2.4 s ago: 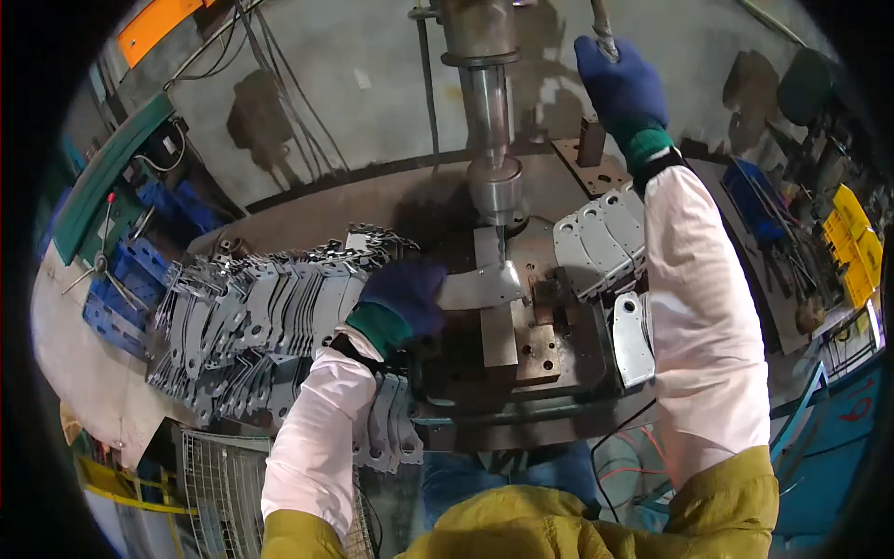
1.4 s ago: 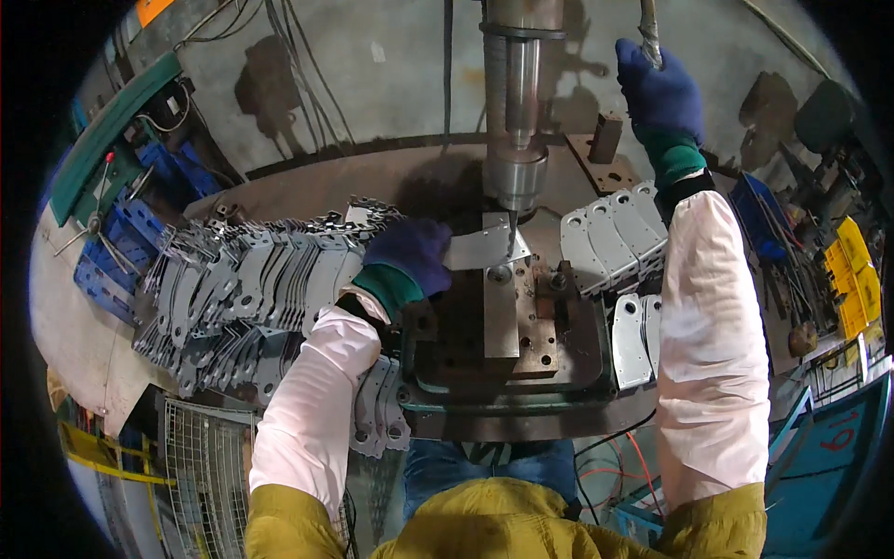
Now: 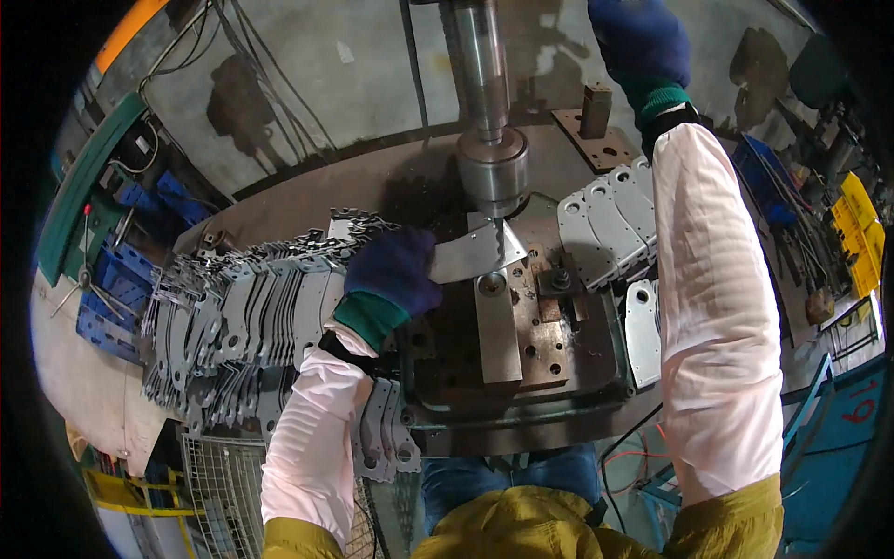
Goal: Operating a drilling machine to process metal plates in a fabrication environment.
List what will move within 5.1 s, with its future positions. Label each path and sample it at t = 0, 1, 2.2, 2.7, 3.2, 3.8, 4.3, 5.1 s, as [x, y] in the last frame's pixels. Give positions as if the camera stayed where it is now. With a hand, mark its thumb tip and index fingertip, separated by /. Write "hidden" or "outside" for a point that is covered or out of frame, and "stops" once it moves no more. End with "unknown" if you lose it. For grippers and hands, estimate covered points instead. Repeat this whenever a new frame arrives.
curved grey metal plate: [460, 257] [461, 256] [446, 246] stops
drill press feed lever with wrapped grip: [629, 3] [626, 2] [644, 21] [630, 5] [637, 6] hidden hidden [629, 16]
left hand: [429, 287]/[427, 253] [427, 286]/[422, 254] [412, 267]/[426, 234] [414, 264]/[426, 234] [418, 267]/[423, 242] [415, 268]/[422, 238] [413, 267]/[419, 239] [415, 269]/[416, 244]
right hand: outside/[611, 2] outside/[605, 1] [606, 13]/[619, 40] [601, 7]/[612, 11] [607, 4]/outside outside outside [590, 4]/[611, 31]

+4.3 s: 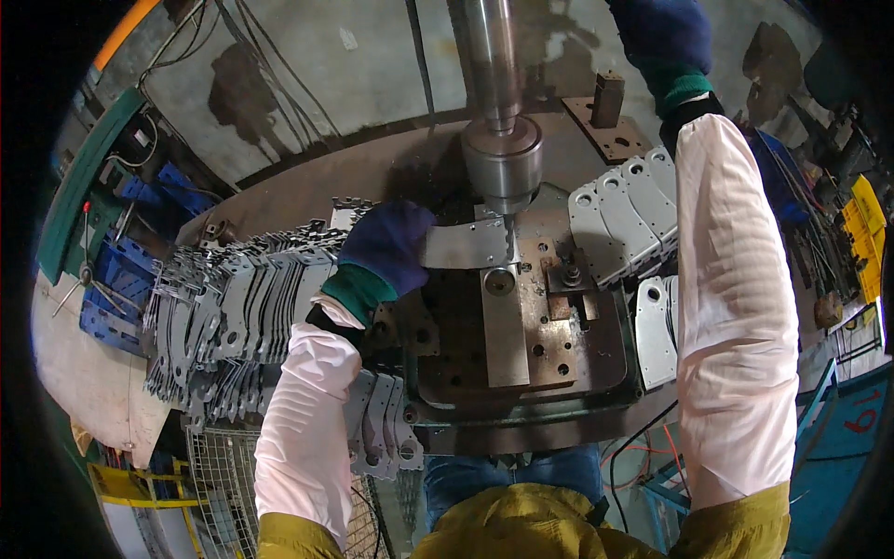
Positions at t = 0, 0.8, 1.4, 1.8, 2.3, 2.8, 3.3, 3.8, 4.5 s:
curved grey metal plate: [447, 247] [450, 241] [323, 258] [327, 442] [323, 411] stops
curved grey metal plate: hidden hidden hidden hidden hidden [706, 318] [706, 319] [709, 311] [470, 355]
drill press feed lever with wrapped grip: hidden [649, 5] [697, 8] outside [700, 34] [669, 28] stops
left hand: [421, 259]/[427, 230] [423, 261]/[424, 234] [345, 340]/[359, 321] [358, 492]/[358, 469] [335, 456]/[316, 429] [356, 465]/[368, 454] [477, 491]/[488, 475] [547, 499]/[565, 473] [456, 404]/[468, 375]
right hand: outside outside/[631, 19] [650, 2]/[655, 38] [647, 11]/[641, 26] [703, 129]/[690, 83] [679, 363]/[706, 325] [691, 372]/[722, 319] [730, 367]/[737, 321] [705, 193]/[778, 79]

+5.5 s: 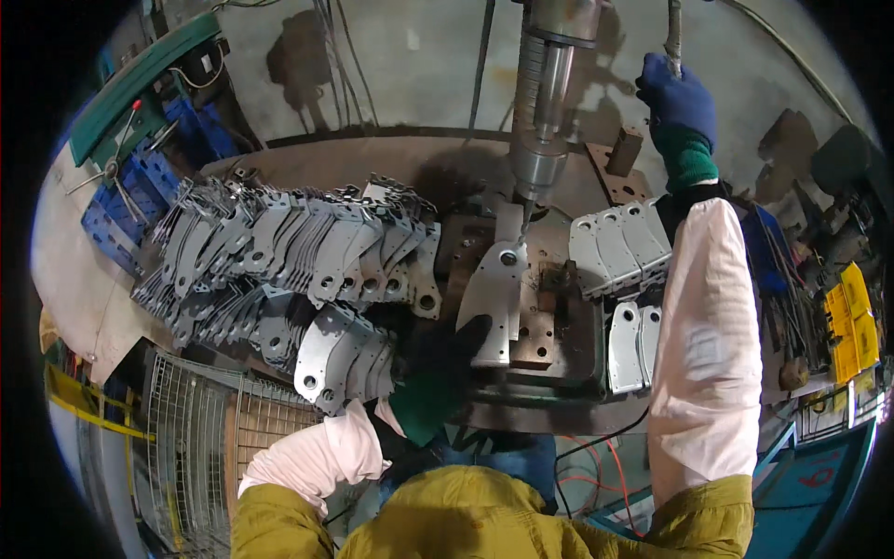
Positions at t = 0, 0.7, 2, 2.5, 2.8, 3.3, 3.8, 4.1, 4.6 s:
curved grey metal plate: [490, 300] [488, 298] [480, 296] [494, 273] stops
drill press feed lever with wrapped grip: [675, 63] [678, 57] [674, 64] [686, 79] [681, 77] [676, 63] stops
left hand: [494, 342]/[484, 328] [482, 340]/[484, 325] [462, 346]/[467, 315] [457, 296]/[477, 271] [456, 287]/[482, 259] [475, 280]/[477, 263] [466, 270]/[470, 265] [458, 266]/[471, 261] [469, 271]/[475, 260]
right hand: [648, 58]/[650, 75] [655, 40]/[651, 60] [642, 65]/[651, 79] [652, 75]/[656, 101] [653, 69]/[654, 94] [648, 50]/[656, 70] [657, 42]/[658, 61] [657, 39]/[655, 62] [649, 46]/[654, 68]

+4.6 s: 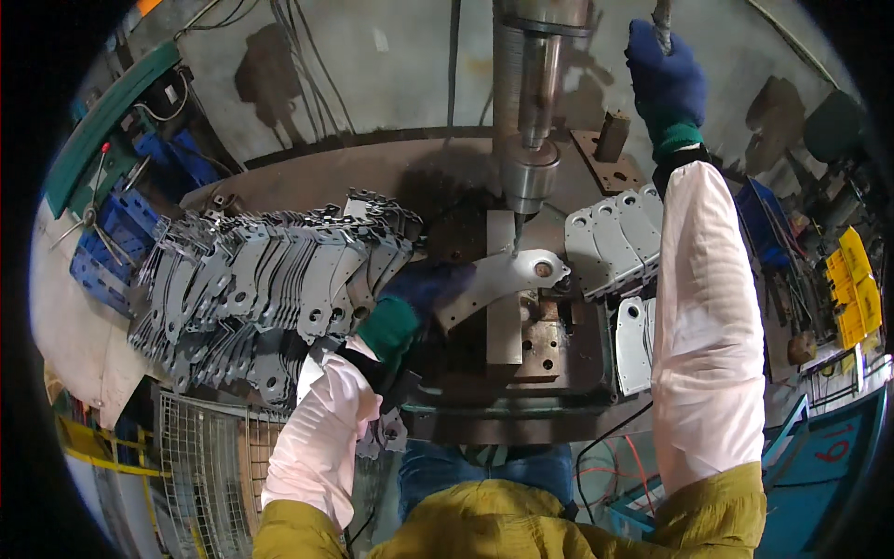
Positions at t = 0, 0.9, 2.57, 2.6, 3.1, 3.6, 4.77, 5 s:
curved grey metal plate: [496, 279] [484, 246] [485, 256] [485, 255] [479, 250] [447, 234] [486, 275] [492, 274]
drill press feed lever with wrapped grip: [664, 35] [683, 59] [667, 35] [667, 34] [669, 48] [677, 78] stops
left hand: [463, 284]/[468, 271] [451, 263]/[463, 240] [433, 298]/[453, 251] [434, 297]/[453, 251] [446, 287]/[456, 246] [436, 238]/[443, 239] [447, 298]/[455, 257] [453, 293]/[455, 260]
right hand: [636, 24]/[642, 48] [648, 52]/[654, 76] [645, 18]/[648, 42] [644, 19]/[649, 42] [638, 55]/[652, 51] [650, 222]/[711, 158] [609, 244]/[629, 182] [711, 136]/[739, 98]

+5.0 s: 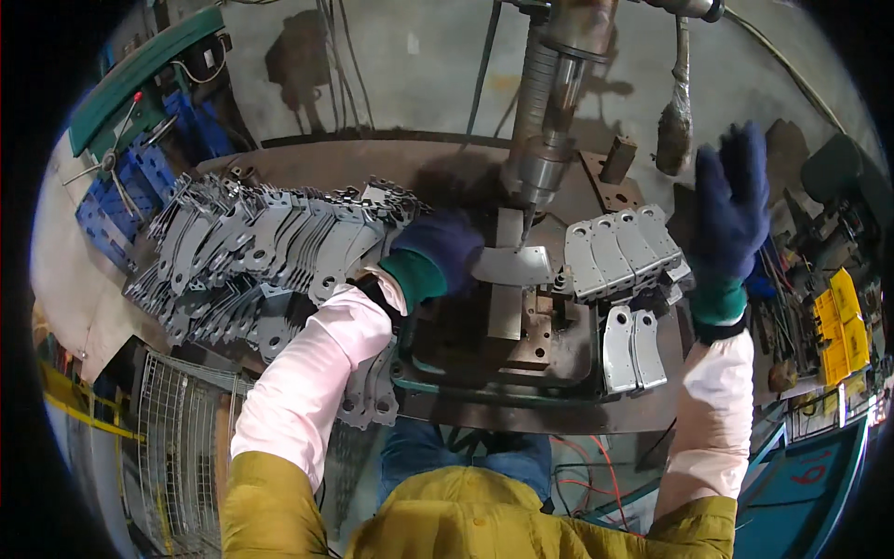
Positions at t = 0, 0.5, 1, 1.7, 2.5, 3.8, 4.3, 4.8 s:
drill press feed lever with wrapped grip: [677, 109] [683, 85] [677, 73] [678, 69] [673, 75] stops
left hand: [460, 279]/[466, 249] [471, 285]/[477, 249] [469, 287]/[476, 254] [460, 285]/[468, 260] [459, 287]/[467, 254] [442, 278]/[448, 252] stops
right hand: [701, 158]/[728, 128] [652, 79]/[647, 86] [652, 64]/[657, 84] [657, 53]/[654, 72] [650, 63]/[655, 84] [654, 60]/[658, 74] [657, 56]/[660, 72] [643, 66]/[661, 74]

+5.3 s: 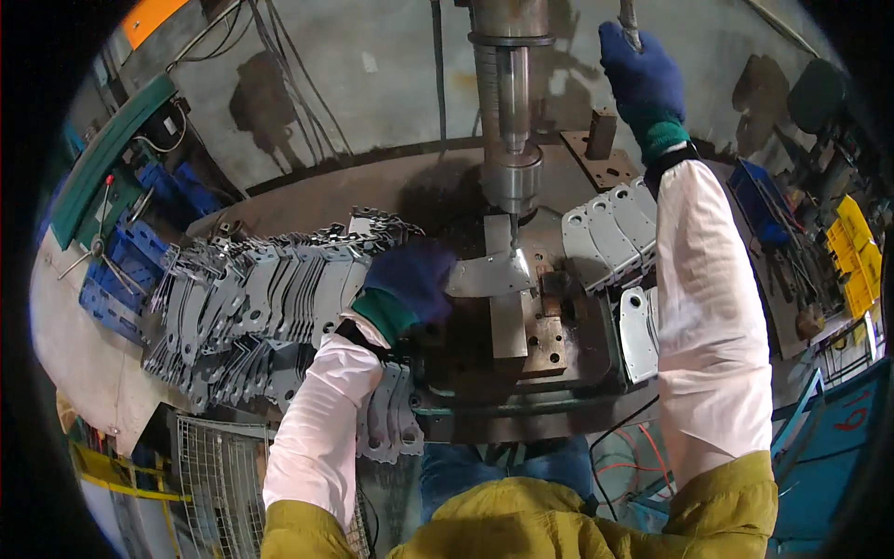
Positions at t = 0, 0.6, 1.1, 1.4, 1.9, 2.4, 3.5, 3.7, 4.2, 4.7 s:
curved grey metal plate: [476, 277] [478, 252] [478, 253] [478, 258] [478, 259] [464, 260] [458, 250] stops
drill press feed lever with wrapped grip: [633, 36] [651, 53] [635, 39] [629, 39] [629, 36] [616, 29] [639, 47] [639, 43] [633, 36] hidden
left hand: [442, 301]/[443, 270] [447, 278]/[447, 249] [445, 277]/[446, 249] [444, 282]/[445, 254] [442, 282]/[441, 253] [437, 287]/[437, 260] [427, 262]/[441, 238] [430, 257]/[440, 239] stops
right hand: [603, 30]/[617, 58] [615, 53]/[628, 78] [606, 29]/[618, 49] [604, 23]/[618, 42] [600, 21]/[610, 38] [595, 23]/[613, 39] [608, 44]/[617, 71] [598, 46]/[623, 62] [603, 30]/[617, 56] [604, 29]/[617, 35]

